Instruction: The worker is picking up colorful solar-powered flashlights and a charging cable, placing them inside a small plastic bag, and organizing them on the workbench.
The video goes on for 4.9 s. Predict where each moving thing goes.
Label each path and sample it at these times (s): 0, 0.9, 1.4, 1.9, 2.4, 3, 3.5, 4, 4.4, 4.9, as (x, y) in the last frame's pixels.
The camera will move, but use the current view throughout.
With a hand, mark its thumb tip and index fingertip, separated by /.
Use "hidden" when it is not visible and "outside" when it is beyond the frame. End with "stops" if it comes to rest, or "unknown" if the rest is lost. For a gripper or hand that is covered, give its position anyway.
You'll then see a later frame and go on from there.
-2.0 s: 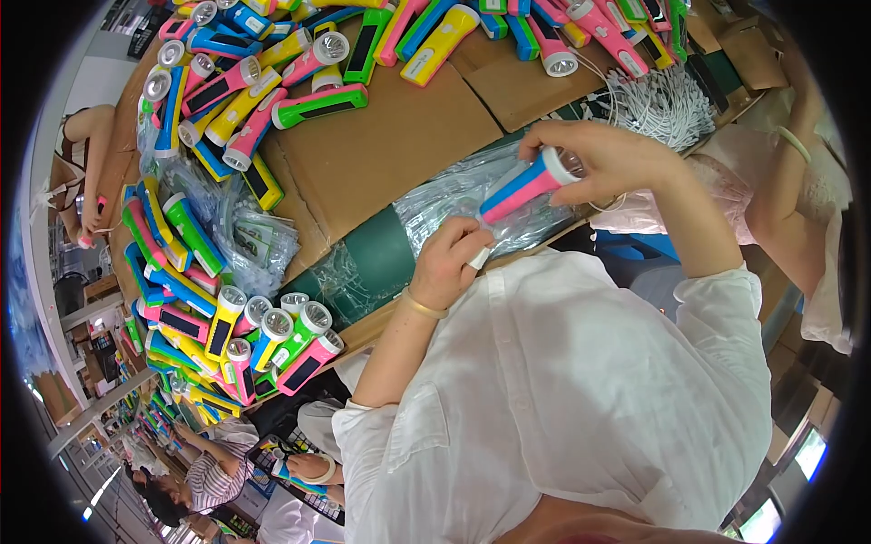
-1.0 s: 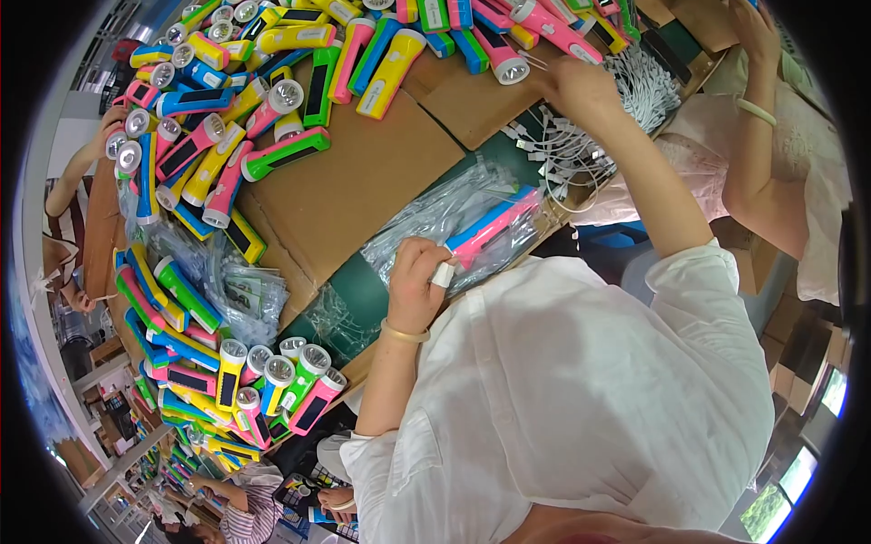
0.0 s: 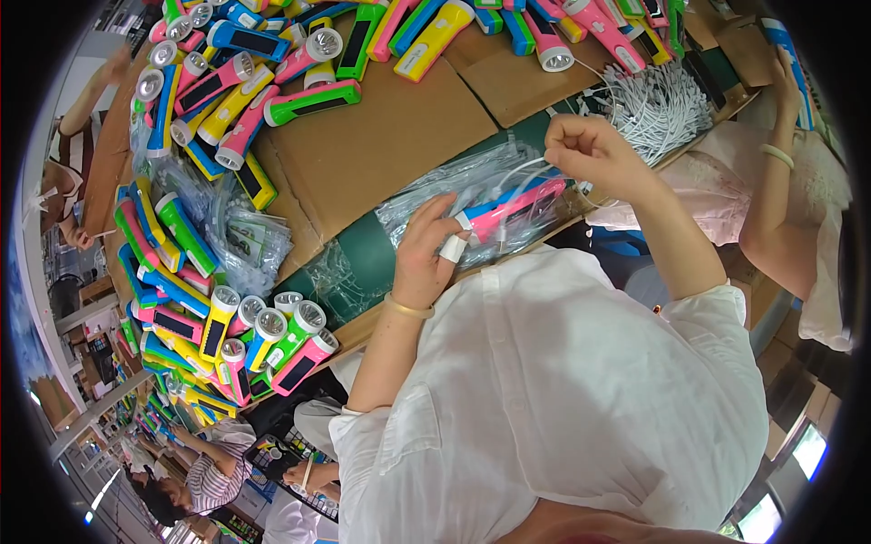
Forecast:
pink and blue flashlight: (509, 208) (500, 211) (490, 218) (492, 227) (594, 9) hidden hidden hidden hidden hidden
white charging cable: (528, 169) (516, 193) (487, 209) hidden hidden hidden hidden hidden hidden hidden
clear plastic bag: (504, 212) (495, 211) (479, 219) (470, 224) (589, 1) hidden hidden hidden hidden hidden
left hand: (464, 236)/(459, 230) (463, 237)/(457, 232) (441, 240)/(431, 234) (429, 246)/(429, 241) (441, 212)/(440, 194) (442, 210)/(435, 195) (456, 211)/(454, 204) (433, 230)/(429, 222) (433, 235)/(431, 229) (436, 253)/(439, 245)
right hand: (548, 157)/(560, 160) (543, 205)/(553, 196) (503, 213)/(508, 199) (490, 218)/(490, 205) outside (470, 190)/(461, 178) (471, 201)/(468, 192) (473, 198)/(458, 191) (470, 217)/(450, 219) (510, 183)/(509, 173)

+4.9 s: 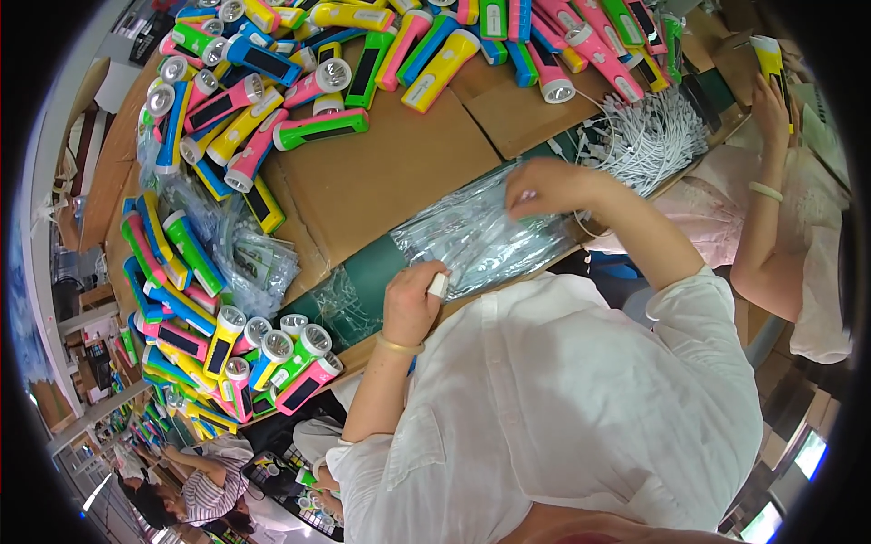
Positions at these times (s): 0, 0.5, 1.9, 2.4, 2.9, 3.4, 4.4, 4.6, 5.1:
pink and yellow flashlight: (547, 68) (568, 82) (505, 243) (497, 241) (497, 243) (474, 248) hidden hidden hidden
white charging cable: hidden hidden hidden (578, 87) (518, 205) hidden hidden hidden hidden
clear plastic bag: (493, 242) (511, 241) (502, 238) (496, 237) (493, 237) (475, 254) hidden hidden hidden
left hand: (440, 279)/(444, 272) (473, 284)/(484, 274) (464, 267)/(459, 259) (453, 264)/(446, 257) (455, 262)/(446, 254) (438, 267)/(434, 258) (471, 221)/(470, 210) (468, 226)/(470, 216) (454, 227)/(462, 214)
right hand: (514, 213)/(512, 202) (572, 104)/(584, 72) (542, 177)/(534, 162) (611, 107)/(604, 109) (541, 220)/(557, 218) (464, 264)/(451, 238) outside (506, 167)/(498, 150) (494, 229)/(484, 216)

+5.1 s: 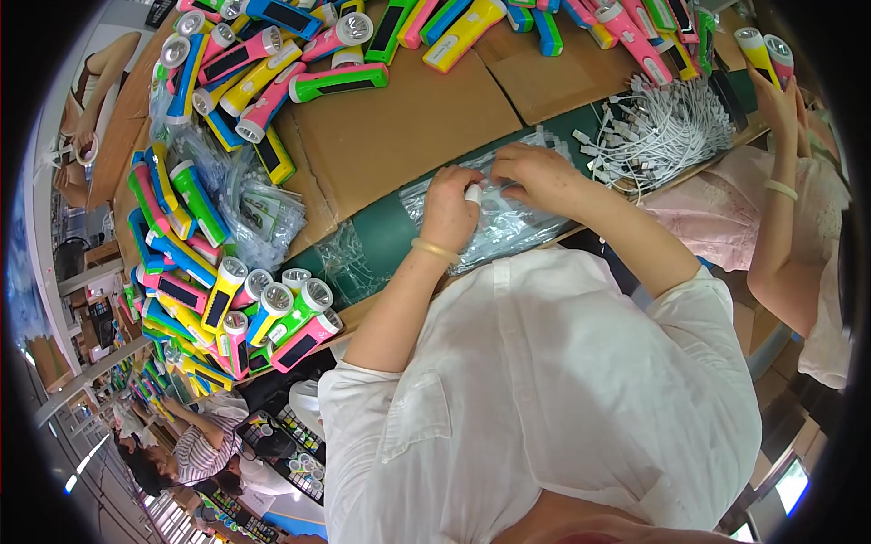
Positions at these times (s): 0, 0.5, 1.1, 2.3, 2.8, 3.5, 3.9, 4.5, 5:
yellow and pink flashlight: (464, 33) (464, 33) (464, 33) (519, 112) (516, 212) (526, 214) (520, 211) (507, 215) (501, 233)
white charging cable: hidden hidden hidden hidden hidden (631, 121) (629, 68) (511, 190) hidden
clear plastic bag: (506, 207) (510, 200) (501, 218) (526, 216) (518, 224) (523, 214) (519, 212) (505, 210) (488, 226)
left hand: (468, 190)/(477, 178) (469, 204)/(472, 194) (454, 220)/(451, 204) (487, 232)/(494, 226) (483, 240)/(486, 234) (479, 233)/(477, 224) (474, 226)/(470, 216) (455, 225)/(446, 216) (453, 234)/(455, 225)
right hand: (510, 196)/(500, 182) (511, 187)/(508, 178) (489, 206)/(478, 202) (514, 153)/(504, 106) (558, 209)/(543, 191) (634, 141)/(634, 138) (661, 103)/(656, 98) (547, 194)/(555, 187) (482, 229)/(481, 216)

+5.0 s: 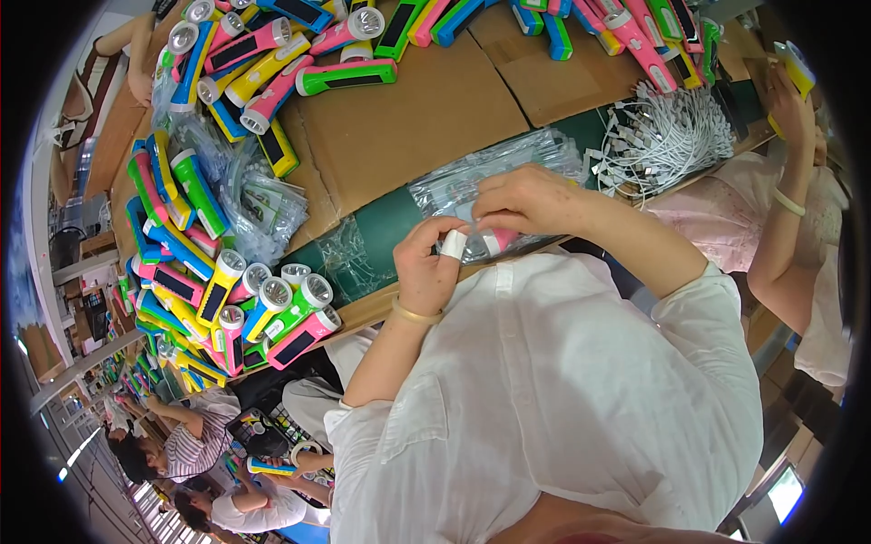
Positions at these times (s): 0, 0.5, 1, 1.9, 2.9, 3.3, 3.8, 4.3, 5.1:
yellow and pink flashlight: (506, 233) (539, 148) hidden hidden hidden hidden hidden hidden hidden
pink and blue flashlight: (559, 5) (559, 5) (559, 5) (559, 5) (535, 89) (521, 208) (532, 216) (527, 218) (501, 230)
white charging cable: hidden hidden hidden hidden hidden hidden (603, 201) (613, 140) (500, 205)
clear plastic bag: (493, 226) (522, 133) hidden hidden hidden hidden hidden hidden hidden
clear plastic bag: hidden hidden hidden (508, 216) (533, 207) (520, 223) (526, 216) (525, 215) (496, 218)
left hand: (457, 232)/(459, 224) (452, 212)/(456, 211) (496, 190)/(503, 178) (464, 217)/(461, 204) (482, 233)/(502, 228) (482, 236)/(485, 231) (484, 232)/(481, 222) (477, 228)/(472, 218) (461, 227)/(456, 220)
right hand: (487, 228)/(486, 215) (591, 110)/(587, 109) (574, 55)/(563, 34) (503, 211)/(492, 204) (537, 109)/(524, 69) (559, 218)/(539, 193) (589, 193)/(600, 188) (651, 160)/(655, 168) (500, 220)/(505, 208)

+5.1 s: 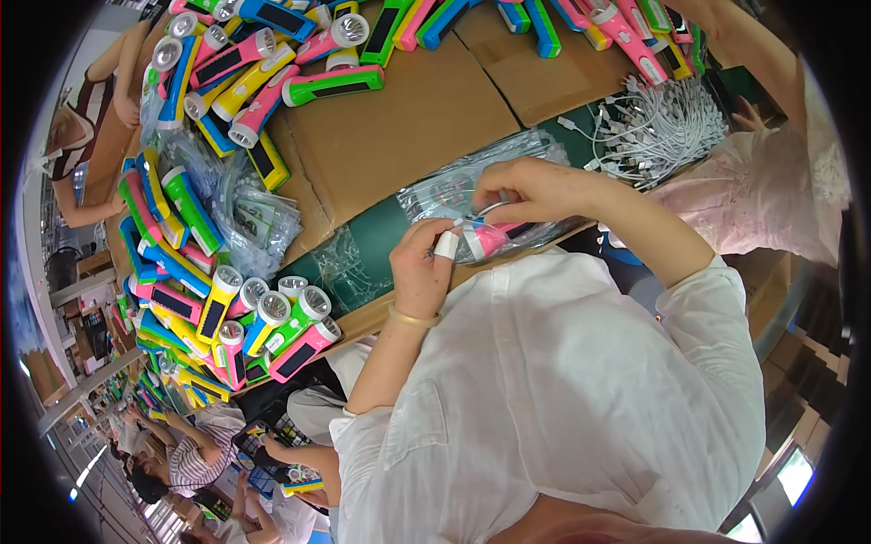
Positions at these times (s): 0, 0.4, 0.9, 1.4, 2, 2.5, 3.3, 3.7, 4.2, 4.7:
pink and blue flashlight: (495, 234) (499, 237) (534, 93) hidden hidden hidden hidden hidden hidden hidden
yellow and pink flashlight: hidden (503, 23) (503, 23) (503, 23) (503, 23) (503, 23) (503, 23) (503, 27) (562, 161) (526, 185)
clear plastic bag: (490, 222) (481, 226) (528, 79) hidden hidden hidden hidden hidden hidden hidden
clear plastic bag: hidden hidden hidden hidden (492, 199) (493, 207) (493, 210) (528, 207) (520, 219) (511, 231)
left hand: (455, 232)/(449, 226) (445, 236)/(443, 230) (455, 212)/(453, 203) (488, 190)/(491, 179) (443, 195)/(446, 177) (441, 207)/(439, 198) (437, 227)/(444, 212) (474, 238)/(489, 227) (473, 233)/(484, 223) (467, 238)/(468, 229)
right hand: (494, 223)/(499, 211) (490, 225)/(492, 212) (593, 68)/(587, 62) (552, 72)/(541, 60) (507, 171)/(497, 159) (487, 183)/(486, 177) (508, 182)/(498, 181) (526, 22)/(501, 2) (567, 182)/(534, 136) (521, 202)/(502, 176)

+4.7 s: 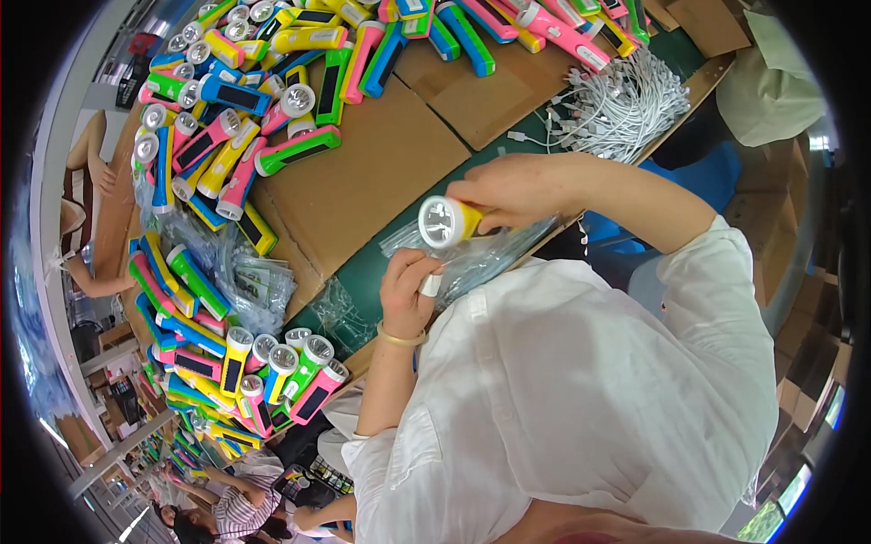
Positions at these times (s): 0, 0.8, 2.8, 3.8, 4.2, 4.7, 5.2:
yellow and pink flashlight: (455, 220) (482, 229) (471, 198) hidden hidden hidden hidden
clear plastic bag: (479, 256) (479, 218) (470, 189) hidden hidden hidden hidden
left hand: (439, 270)/(438, 262) (443, 257)/(438, 251) (438, 256)/(436, 240) (461, 206)/(452, 189) (457, 207)/(458, 197) (432, 235)/(429, 224) (428, 248)/(435, 230)
right hand: (483, 227)/(461, 205) (586, 107)/(585, 102) (516, 155)/(519, 158) unknown

